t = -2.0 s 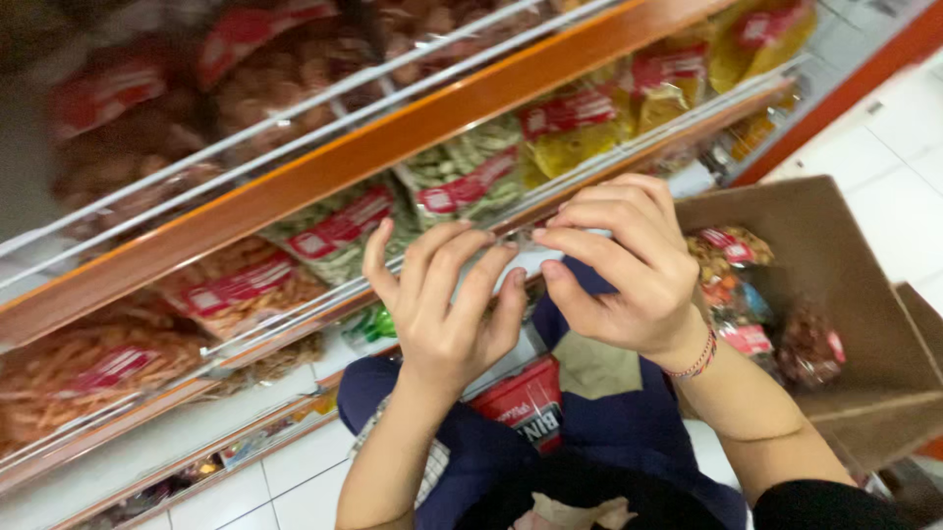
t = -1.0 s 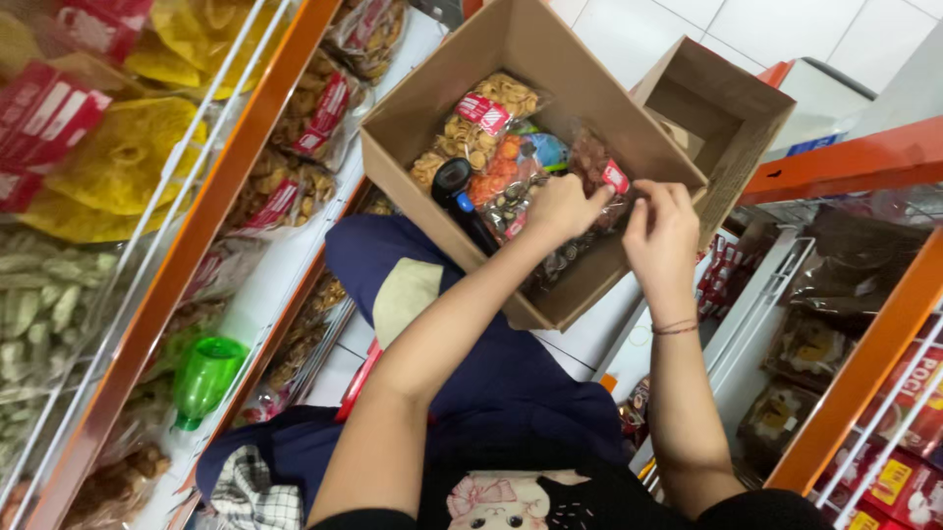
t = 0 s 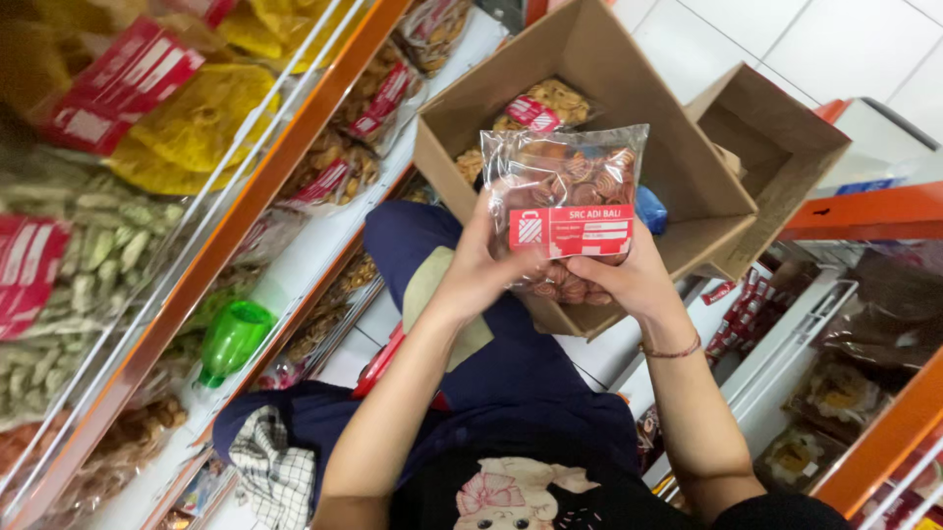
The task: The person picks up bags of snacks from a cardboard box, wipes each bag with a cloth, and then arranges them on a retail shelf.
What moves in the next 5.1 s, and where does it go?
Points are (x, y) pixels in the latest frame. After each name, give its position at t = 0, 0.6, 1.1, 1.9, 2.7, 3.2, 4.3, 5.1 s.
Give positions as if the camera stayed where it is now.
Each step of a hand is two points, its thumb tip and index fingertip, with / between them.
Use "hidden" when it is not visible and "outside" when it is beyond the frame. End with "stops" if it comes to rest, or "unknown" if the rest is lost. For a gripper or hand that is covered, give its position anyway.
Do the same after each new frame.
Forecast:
bag of reddish-brown spiral snacks: (564, 213) (464, 295) (424, 332) (449, 279) (512, 241) (425, 293) (335, 323) (328, 347)
pale green cloth: (439, 302) (439, 302) (439, 302) (439, 302) (427, 298) (335, 325) (395, 369) (251, 389)
left hand: (544, 254)/(525, 182) (476, 315)/(467, 284) (383, 302)/(407, 294) (401, 342)/(405, 327) (466, 315)/(453, 287) (375, 362)/(373, 323) (462, 384)/(457, 361) (379, 385)/(328, 369)
right hand: (571, 262)/(579, 210) (474, 324)/(492, 256) (464, 365)/(444, 271) (492, 274)/(492, 247) (541, 241)/(553, 202) (464, 288)/(460, 243) (407, 258)/(377, 220) (414, 292)/(401, 249)

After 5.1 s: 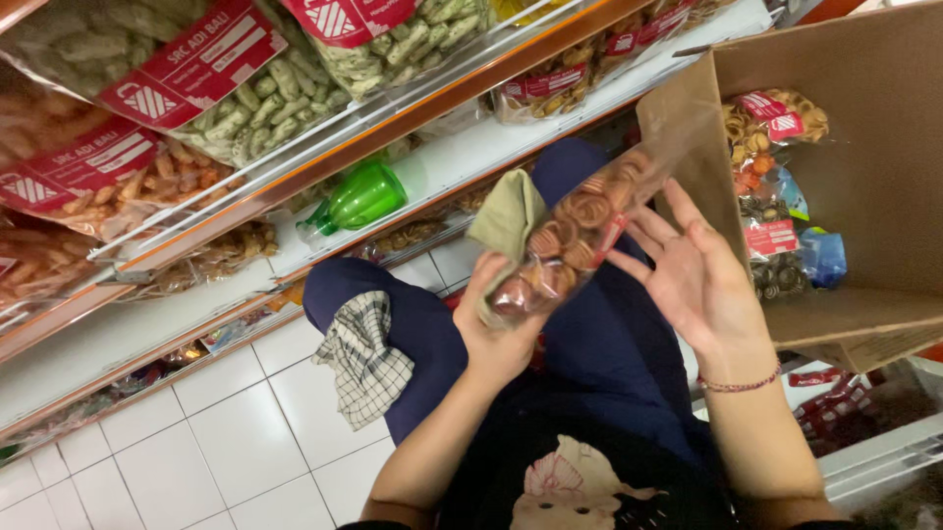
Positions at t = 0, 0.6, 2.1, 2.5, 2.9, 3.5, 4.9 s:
bag of reddish-brown spiral snacks: (586, 228) (638, 210) (729, 198) (592, 229) (475, 282) (473, 287) (452, 250)
pale green cloth: (504, 228) (480, 286) (585, 275) (496, 309) stops
checkered cloth: (362, 356) (362, 356) (362, 356) (362, 356) (348, 323) (335, 276) (341, 325)
left hand: (556, 295)/(513, 253) (464, 283)/(466, 237) (587, 302)/(621, 274) (503, 320)/(495, 277) (392, 328)/(358, 302) (429, 299)/(399, 263) (456, 346)/(397, 340)
right hand: (702, 218)/(655, 170) (736, 196)/(696, 147) (881, 145)/(792, 110) (659, 198)/(613, 158) (500, 246)/(474, 229) (477, 255)/(439, 239) (508, 243)/(480, 176)

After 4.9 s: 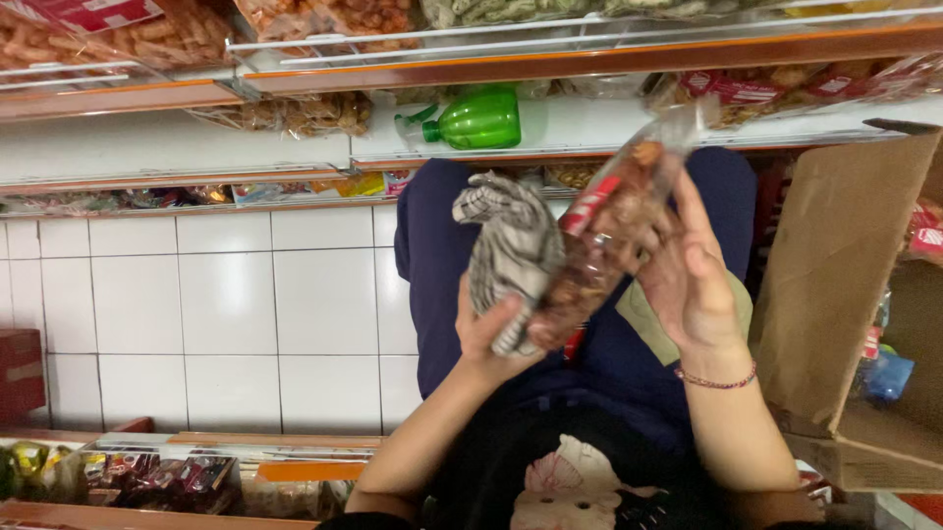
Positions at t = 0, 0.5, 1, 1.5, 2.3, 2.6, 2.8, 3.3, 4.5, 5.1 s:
bag of reddish-brown spiral snacks: (616, 228) (641, 213) (641, 203) (609, 283) (579, 251) (567, 236) (569, 242) outside hidden hidden
checkered cloth: (511, 258) (579, 254) (594, 266) (448, 206) (451, 253) stops
left hand: (563, 323)/(525, 294) (621, 345)/(630, 294) (622, 352)/(643, 316) (491, 238)/(481, 196) (552, 288)/(504, 225) (505, 254)/(461, 204) (490, 243)/(456, 181) (550, 164)/outside unknown
right hand: (693, 249)/(667, 164) (624, 277)/(626, 202) (672, 248)/(660, 199) (672, 266)/(636, 231) (628, 277)/(639, 170) (572, 301)/(623, 185) (571, 309)/(618, 196) (719, 169)/outside unknown

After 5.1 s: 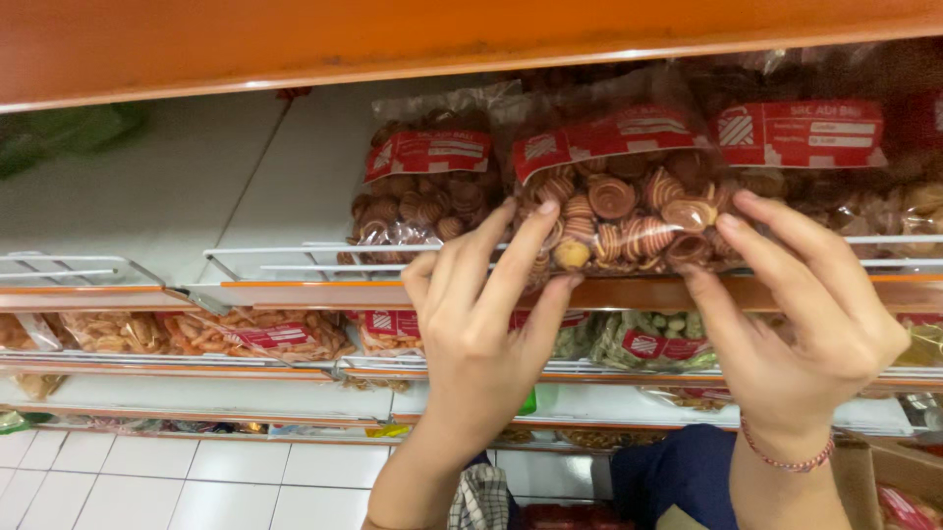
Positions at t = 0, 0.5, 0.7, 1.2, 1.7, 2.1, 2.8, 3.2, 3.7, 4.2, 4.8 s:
bag of reddish-brown spiral snacks: (619, 180) (610, 159) (614, 161) (611, 160) (607, 159) (626, 182) hidden hidden hidden hidden hidden
left hand: (565, 278)/(543, 208) (559, 238)/(551, 194) (556, 247)/(554, 210) (535, 241)/(532, 220) (543, 261)/(533, 220) (644, 405)/(660, 378) outside outside outside outside outside
right hand: (693, 254)/(735, 212) (692, 247)/(723, 208) (704, 226)/(725, 198) (710, 215)/(716, 205) (710, 233)/(709, 219) (779, 385)/(798, 364) outside outside outside outside outside

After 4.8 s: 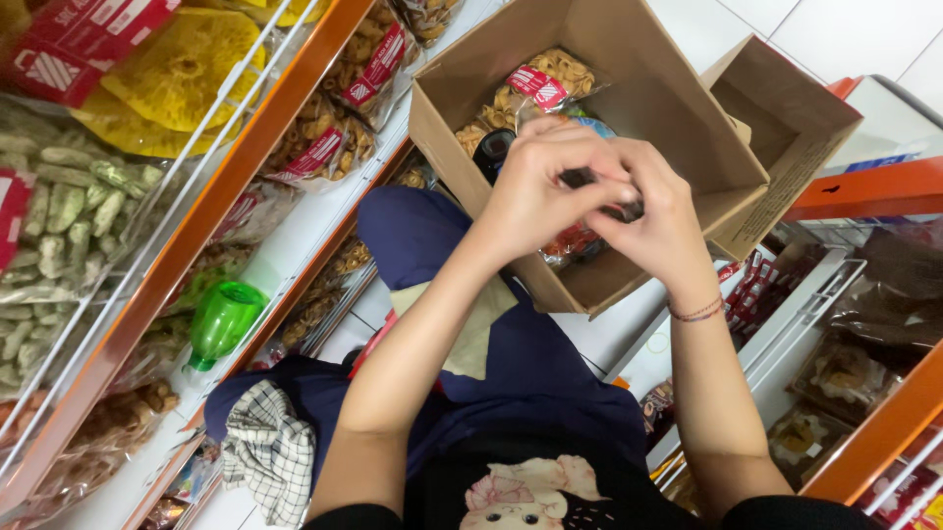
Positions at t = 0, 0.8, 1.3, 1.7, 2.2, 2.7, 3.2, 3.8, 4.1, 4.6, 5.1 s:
bag of dark striped spiral snacks: (597, 194) (574, 204) (523, 247) (332, 291) (368, 298) (257, 299) (289, 273) (291, 293) (328, 279) (322, 300) (337, 303)
pale green cloth: (460, 321) (460, 321) (373, 332) (387, 335) (226, 367) (326, 324) (326, 386) (242, 395) (268, 400) (231, 353) (165, 365)
left hand: (624, 193)/(612, 185) (452, 305)/(396, 276) (367, 330)/(367, 322) (477, 407)/(445, 363) (351, 365)/(283, 320) (404, 349)/(377, 313) (304, 378)/(334, 313) (349, 373)/(310, 371) (345, 392)/(327, 368) (381, 349)/(328, 308) (307, 340)/(267, 295)
right hand: (600, 215)/(612, 166) (619, 219)/(584, 185) (575, 233)/(547, 213) (455, 352)/(432, 282) (384, 291)/(352, 268) (340, 238)/(299, 234) (361, 190)/(312, 159) (344, 279)/(311, 232) (364, 219)/(335, 202) (377, 283)/(349, 265) (374, 258)/(336, 246)

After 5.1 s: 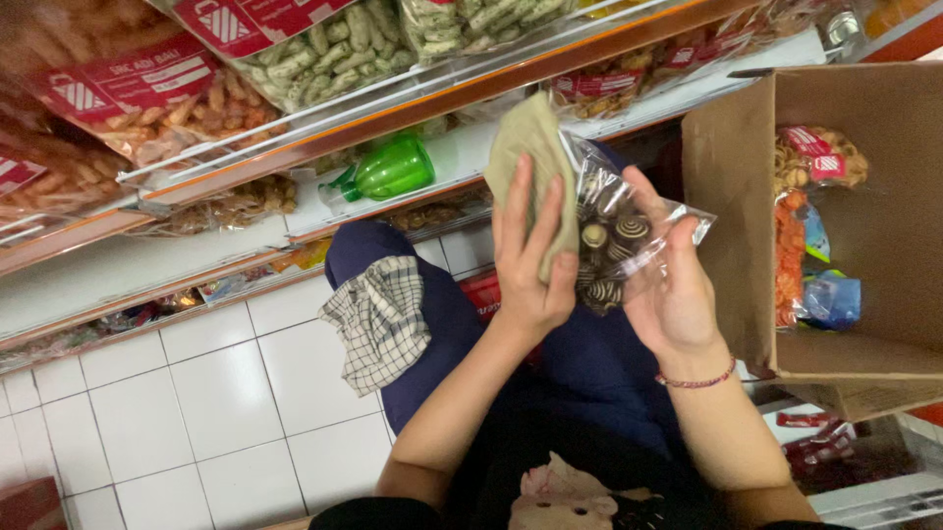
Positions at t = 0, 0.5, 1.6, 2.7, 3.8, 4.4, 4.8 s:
bag of dark striped spiral snacks: (611, 228) (751, 194) (487, 248) (491, 221) (507, 225) (507, 273) (513, 259)
pale green cloth: (533, 180) (612, 274) (520, 271) stops
checkered cloth: (376, 322) (376, 322) (361, 281) (358, 273) (462, 283) (363, 275) (363, 313)
left hand: (570, 242)/(558, 175) (608, 326)/(624, 283) (394, 315)/(324, 301) (332, 346)/(352, 278) (496, 322)/(498, 288) (427, 299)/(383, 256) (437, 311)/(410, 264)
right hand: (694, 214)/(624, 175) (919, 216)/(849, 164) (526, 225)/(493, 208) (589, 182)/(548, 139) (517, 257)/(498, 224) (562, 235)/(514, 218) (579, 205)/(523, 187)

